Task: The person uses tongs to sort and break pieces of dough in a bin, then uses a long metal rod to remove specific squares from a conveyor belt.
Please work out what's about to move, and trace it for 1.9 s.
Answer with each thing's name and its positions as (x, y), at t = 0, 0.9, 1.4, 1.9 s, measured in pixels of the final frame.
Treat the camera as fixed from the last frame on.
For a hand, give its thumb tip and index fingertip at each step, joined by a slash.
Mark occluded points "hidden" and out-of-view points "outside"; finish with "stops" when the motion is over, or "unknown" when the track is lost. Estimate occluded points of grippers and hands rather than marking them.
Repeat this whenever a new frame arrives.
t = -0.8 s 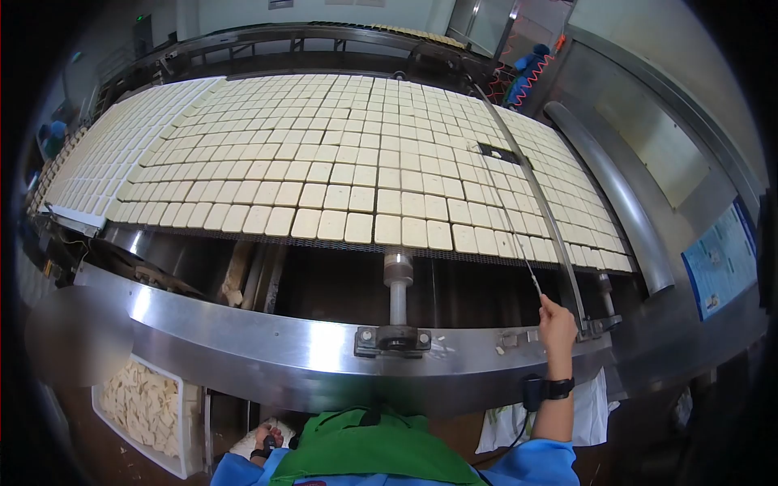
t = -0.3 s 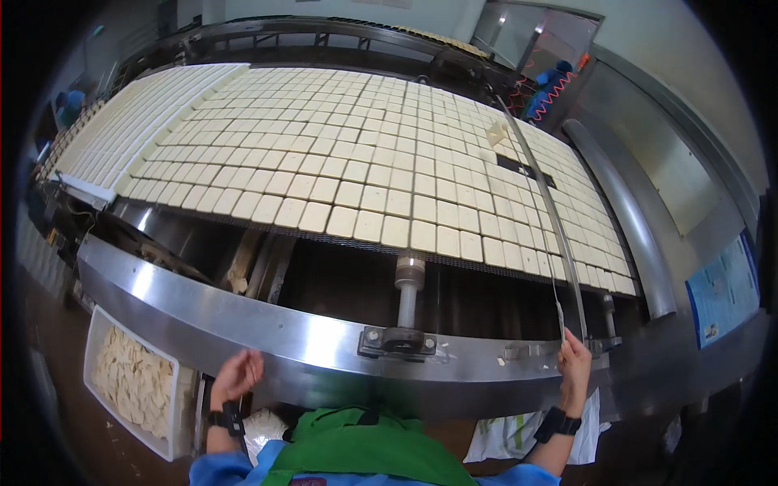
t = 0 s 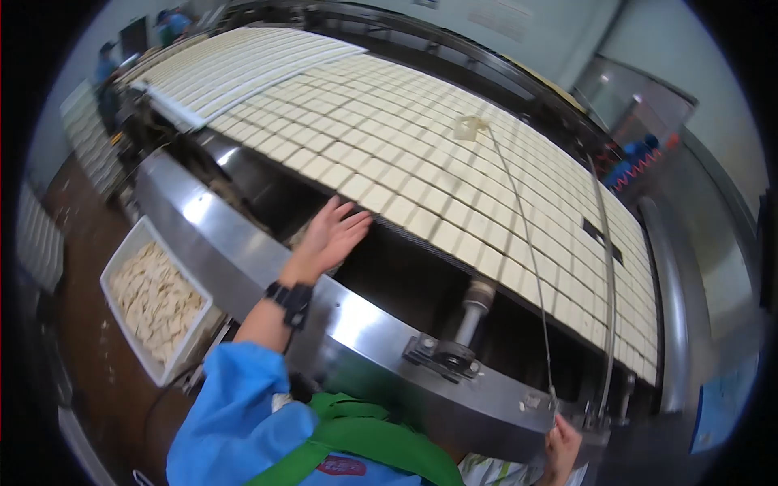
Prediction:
long thin metal rod: (532, 259) (593, 294) (580, 283) (574, 283)
left hand: (332, 200)/(353, 206) (148, 299)/(154, 299) (179, 308)/(183, 311) (184, 288)/(187, 290)
right hand: (553, 430)/(555, 414) (568, 375)/(579, 361) (552, 371)/(569, 353) (546, 373)/(563, 355)

